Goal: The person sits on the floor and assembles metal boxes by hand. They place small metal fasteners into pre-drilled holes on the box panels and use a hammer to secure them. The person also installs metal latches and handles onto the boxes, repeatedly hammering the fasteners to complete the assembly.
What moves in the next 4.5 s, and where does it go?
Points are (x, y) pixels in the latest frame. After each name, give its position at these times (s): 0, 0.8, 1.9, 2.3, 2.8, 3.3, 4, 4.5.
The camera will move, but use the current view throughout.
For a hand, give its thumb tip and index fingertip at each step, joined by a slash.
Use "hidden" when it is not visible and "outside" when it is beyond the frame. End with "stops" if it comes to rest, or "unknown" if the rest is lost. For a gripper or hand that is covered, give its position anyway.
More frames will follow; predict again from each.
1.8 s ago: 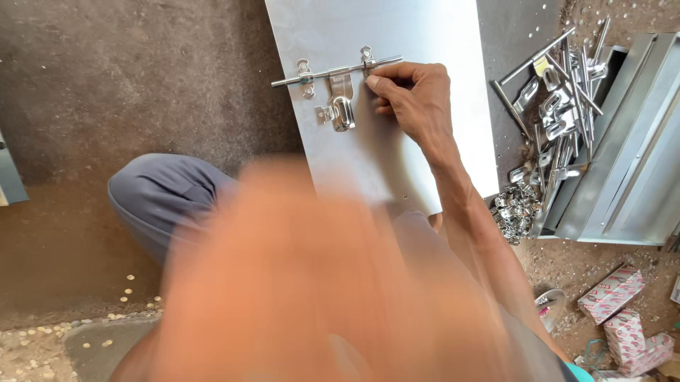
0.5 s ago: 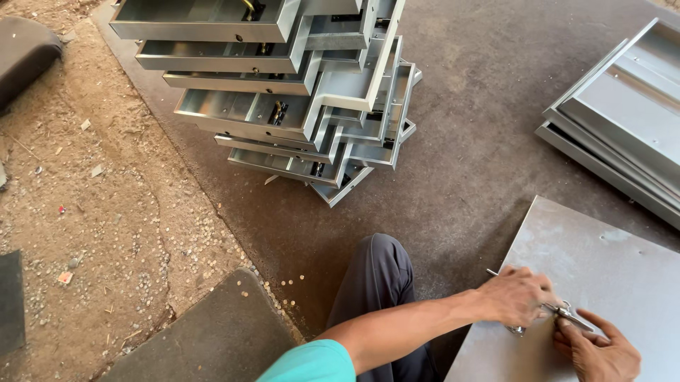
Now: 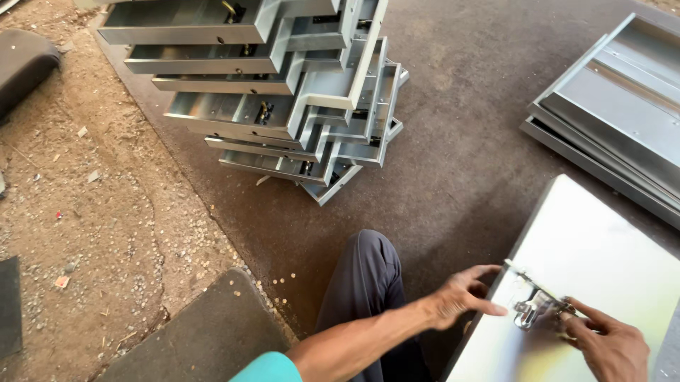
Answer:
steel tray-shaped door panel: (595, 286) outside (647, 298) (633, 296) (613, 252) (631, 255) (578, 285) (588, 287)
chrome sliding bolt latch: (534, 297) outside (590, 381) (583, 381) (567, 323) (573, 309) (517, 378) (520, 368)
rectangular iron block: hidden (606, 335) hidden hidden (594, 340) (602, 320) hidden hidden
left hand: (498, 318)/(504, 273) outside (528, 296)/(541, 305) (527, 300)/(540, 305) (531, 250)/(559, 258) (552, 240)/(573, 249) (523, 337)/(529, 329) (530, 310)/(535, 315)
right hand: (567, 319)/(574, 305) outside (619, 355)/(611, 340) (635, 361)/(629, 361) (524, 335)/(594, 319) (577, 326)/(607, 331) outside outside

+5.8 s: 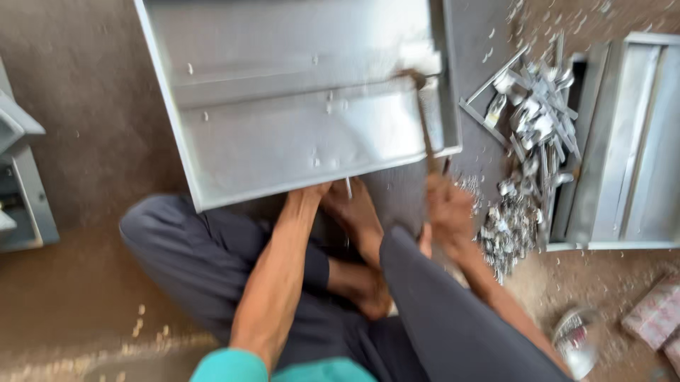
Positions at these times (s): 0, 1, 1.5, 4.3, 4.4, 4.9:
steel tray-shaped door panel: (303, 85) (348, 77) (355, 84) outside stops
chrome sliding bolt latch: (348, 188) (373, 176) (373, 176) hidden hidden hidden
rectangular iron block: hidden hidden hidden outside outside (373, 63)
wooden-handled hammer: (425, 127) (455, 104) (401, 128) (403, 134) stops
steel tray-shaped door panel: (632, 143) (632, 143) (632, 143) (632, 143) (676, 62) (677, 105)
left hand: (299, 119)/(316, 116) (359, 190)/(366, 181) (337, 148)/(372, 117) outside outside (341, 102)/(351, 31)
right hand: (426, 167)/(427, 184) (441, 155)/(458, 152) (417, 179)/(414, 190) (438, 42)/(449, 32) (387, 90)/(396, 79) (286, 155)/(294, 140)

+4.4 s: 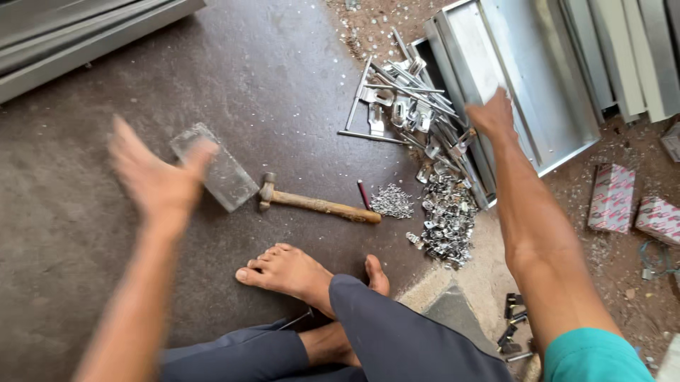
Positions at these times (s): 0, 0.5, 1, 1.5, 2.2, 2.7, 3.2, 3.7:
rectangular iron block: (218, 170) (267, 199) (254, 226) (240, 255) hidden hidden hidden hidden
wooden-handled hammer: (317, 204) (317, 204) (317, 204) (317, 204) (317, 204) (317, 204) (317, 204) (397, 260)
steel tray-shaped door panel: (521, 90) (554, 107) (204, 266) (174, 250) (236, 223) (299, 216) stops
small chrome latch brackets: hidden hidden hidden hidden hidden (422, 252) (402, 251) (349, 236)
left hand: (212, 143)/(101, 116) (268, 224)/(247, 161) (192, 232)/(198, 215) (117, 235)/(140, 214) (199, 282)/(199, 267) (407, 254)/(411, 236) (401, 248)/(397, 228) (361, 243)/(361, 228)
right hand: (307, 186)/(310, 171) (253, 275)/(255, 256) (291, 266)/(274, 246) (246, 266)/(234, 213) (350, 208)/(351, 204) (437, 246)/(437, 238) (402, 250)/(404, 245) (410, 279)/(408, 273)

